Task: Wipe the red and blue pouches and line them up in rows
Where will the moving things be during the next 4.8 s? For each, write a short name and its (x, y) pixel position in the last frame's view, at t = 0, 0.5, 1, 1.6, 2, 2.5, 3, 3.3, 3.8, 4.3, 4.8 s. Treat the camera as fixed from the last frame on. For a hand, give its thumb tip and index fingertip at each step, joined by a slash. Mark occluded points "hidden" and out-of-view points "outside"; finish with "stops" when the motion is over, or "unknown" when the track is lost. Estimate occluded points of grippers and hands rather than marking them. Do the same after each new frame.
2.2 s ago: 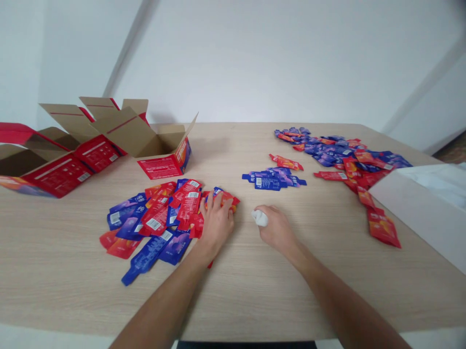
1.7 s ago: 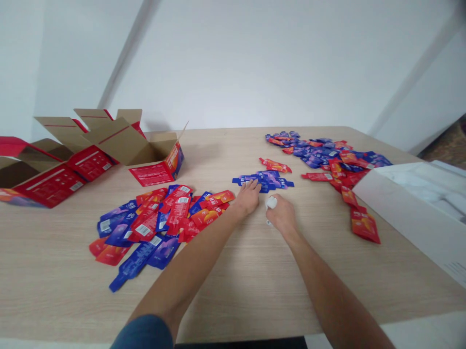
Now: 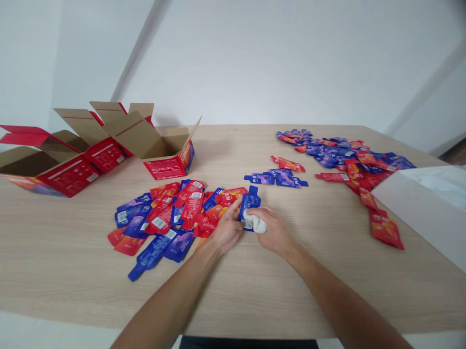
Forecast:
white wiping cloth: (255, 222) (269, 211) (266, 217) (257, 225) (259, 221) (259, 221) (259, 220) (273, 208) (285, 201) (279, 202) (266, 213)
blue pouch: (250, 207) (253, 219) (242, 207) (243, 208) (243, 212) (243, 218) (228, 196) (259, 212) stops
blue pouch: (260, 178) (260, 178) (260, 178) (260, 178) (260, 178) (260, 178) (260, 178) (260, 178) (267, 181) (257, 198) (254, 217)
left hand: (246, 232)/(248, 196) (251, 239)/(259, 202) (243, 212)/(243, 195) (244, 207)/(250, 205) (238, 204)/(249, 205) (244, 207)/(253, 209) (235, 207)/(234, 193) (252, 204)/(259, 195) (268, 190)/(269, 183) (253, 192)/(259, 194) (254, 233)/(258, 198)
right hand: (261, 228)/(246, 216) (268, 216)/(259, 201) (260, 217)/(256, 206) (252, 224)/(248, 213) (261, 227)/(248, 213) (260, 223)/(250, 211) (261, 223)/(252, 213) (274, 211)/(268, 203) (285, 204)/(281, 196) (276, 202)/(274, 195) (266, 216)/(257, 204)

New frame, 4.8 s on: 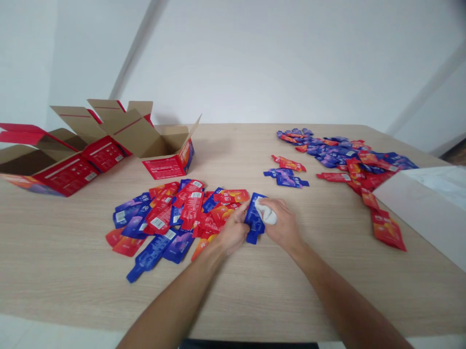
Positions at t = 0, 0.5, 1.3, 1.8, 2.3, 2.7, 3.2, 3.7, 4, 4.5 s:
white wiping cloth: (267, 213) (268, 211) (262, 224) (266, 215) (266, 216) (253, 232) (273, 209) (300, 197) (302, 196) (295, 198)
blue pouch: (255, 217) (256, 217) (247, 212) (251, 224) (253, 225) (242, 204) (225, 214) (236, 211) stops
blue pouch: (293, 181) (293, 181) (293, 181) (293, 181) (293, 181) (293, 181) (293, 181) (293, 181) (294, 181) (278, 194)
blue pouch: (280, 174) (280, 174) (280, 174) (280, 174) (280, 174) (280, 174) (280, 174) (280, 174) (279, 172) (264, 187)
left hand: (255, 234)/(259, 198) (253, 234)/(256, 197) (250, 209)/(247, 200) (250, 208)/(254, 202) (250, 206)/(257, 206) (237, 198)/(245, 193) (254, 217)/(257, 206) (283, 186)/(283, 178) (288, 185)/(286, 177) (278, 205)/(277, 208)
right hand: (267, 216)/(258, 204) (269, 219)/(257, 205) (255, 222)/(252, 212) (265, 218)/(258, 205) (266, 222)/(256, 206) (257, 239)/(243, 230) (276, 217)/(268, 208) (298, 203)/(296, 197) (301, 200)/(299, 194) (294, 201)/(291, 195)

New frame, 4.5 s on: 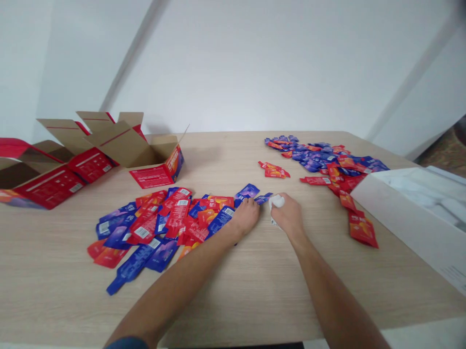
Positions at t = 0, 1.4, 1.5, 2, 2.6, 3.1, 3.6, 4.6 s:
white wiping cloth: (277, 203) (251, 216) (242, 224) (249, 221) (244, 223) (235, 234) (249, 220) (268, 204)
blue pouch: (261, 200) (239, 222) (235, 217) (231, 215) (233, 225) (228, 215) (221, 205) (208, 216)
left hand: (261, 210)/(261, 213) (239, 239)/(243, 205) (236, 236)/(236, 202) (230, 216)/(228, 205) (231, 213)/(235, 203) (223, 209)/(225, 199) (226, 212)/(227, 200) (250, 187)/(251, 181)
right hand: (276, 205)/(273, 200) (249, 219)/(242, 207) (242, 227)/(233, 216) (242, 219)/(241, 210) (243, 228)/(233, 215) (239, 239)/(226, 228) (246, 220)/(242, 213) (265, 206)/(263, 198)

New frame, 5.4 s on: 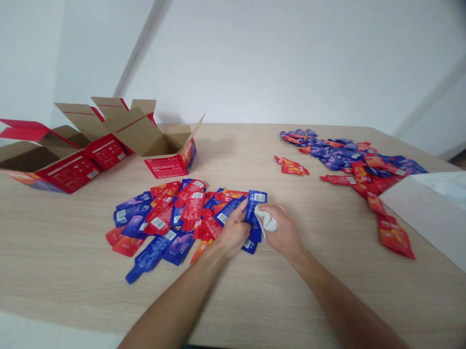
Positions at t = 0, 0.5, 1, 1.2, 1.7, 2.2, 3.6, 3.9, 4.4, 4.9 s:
white wiping cloth: (267, 220) (273, 215) (275, 214) (275, 217) (259, 228) (262, 226) (306, 195) (310, 194) (310, 196) (301, 192)
blue pouch: (255, 212) (261, 222) (252, 209) (249, 211) (244, 210) (252, 224) hidden (250, 250) stops
red pouch: (295, 170) (295, 170) (295, 170) (295, 170) (295, 170) (295, 170) (295, 170) (299, 167) (295, 182) (266, 191)
red pouch: (287, 163) (287, 163) (287, 163) (287, 163) (287, 163) (287, 163) (287, 163) (285, 160) (281, 173) (259, 187)
left hand: (255, 233)/(257, 197) (259, 241)/(267, 205) (252, 214)/(252, 198) (249, 209)/(247, 198) (239, 199)/(248, 196) (248, 205)/(257, 201) (285, 176)/(286, 172) (298, 168)/(294, 161) (296, 186)/(290, 178) (272, 196)/(271, 198)
right hand: (263, 220)/(257, 211) (269, 219)/(261, 206) (269, 210)/(269, 203) (267, 213)/(268, 204) (256, 227)/(250, 218) (265, 230)/(252, 217) (305, 197)/(302, 194) (308, 195)/(306, 191) (308, 196)/(306, 193) (295, 189)/(296, 185)

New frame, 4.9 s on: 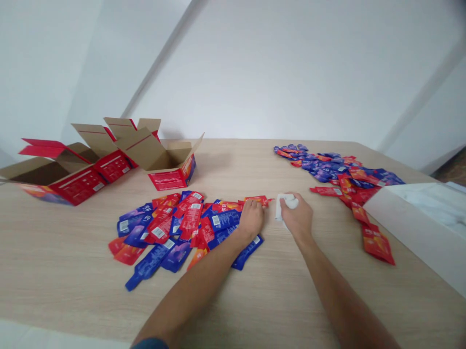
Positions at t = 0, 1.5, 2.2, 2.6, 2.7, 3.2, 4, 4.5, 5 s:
white wiping cloth: (288, 203) (252, 234) (260, 228) (248, 239) (253, 234) (251, 239) (251, 239) (261, 229) (249, 239)
red pouch: (258, 203) (249, 221) (249, 228) (244, 216) (246, 219) (244, 217) (242, 216) (242, 219) (239, 219)
left hand: (264, 207)/(263, 209) (247, 250)/(253, 214) (246, 251)/(252, 213) (242, 246)/(247, 207) (244, 248)/(249, 210) (242, 247)/(246, 207) (241, 228)/(242, 208) (243, 223)/(235, 208) (234, 214)/(239, 209)
right hand: (283, 201)/(284, 196) (255, 236)/(247, 222) (258, 234)/(250, 220) (250, 242)/(239, 231) (254, 237)/(244, 225) (252, 245)/(240, 233) (249, 239)/(242, 230) (253, 227)/(254, 218) (247, 241)/(239, 230)

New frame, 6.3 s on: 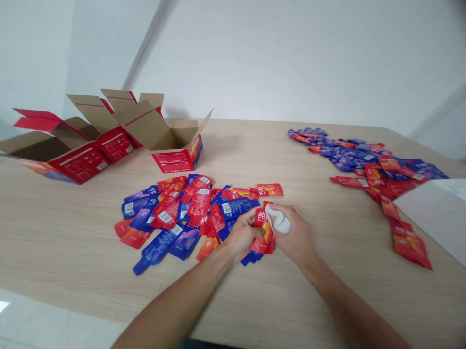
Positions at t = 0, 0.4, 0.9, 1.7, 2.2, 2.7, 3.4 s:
white wiping cloth: (278, 219) (281, 219) (273, 225) (286, 211) (291, 210) (273, 223) (284, 216)
red pouch: (264, 230) (266, 234) (257, 216) (245, 200) stops
red pouch: (269, 190) (269, 190) (269, 190) (276, 189) (271, 189) (263, 211) (268, 223)
left hand: (270, 237)/(272, 211) (270, 242)/(278, 213) (257, 207)/(261, 195) (274, 199)/(277, 189) (269, 184)/(273, 188) (265, 229)/(267, 194) (267, 238)/(273, 201)
right hand: (275, 223)/(270, 209) (279, 224)/(272, 208) (273, 230)/(263, 215) (287, 215)/(281, 206) (288, 210)/(285, 201) (275, 226)/(265, 212) (281, 221)/(272, 206)

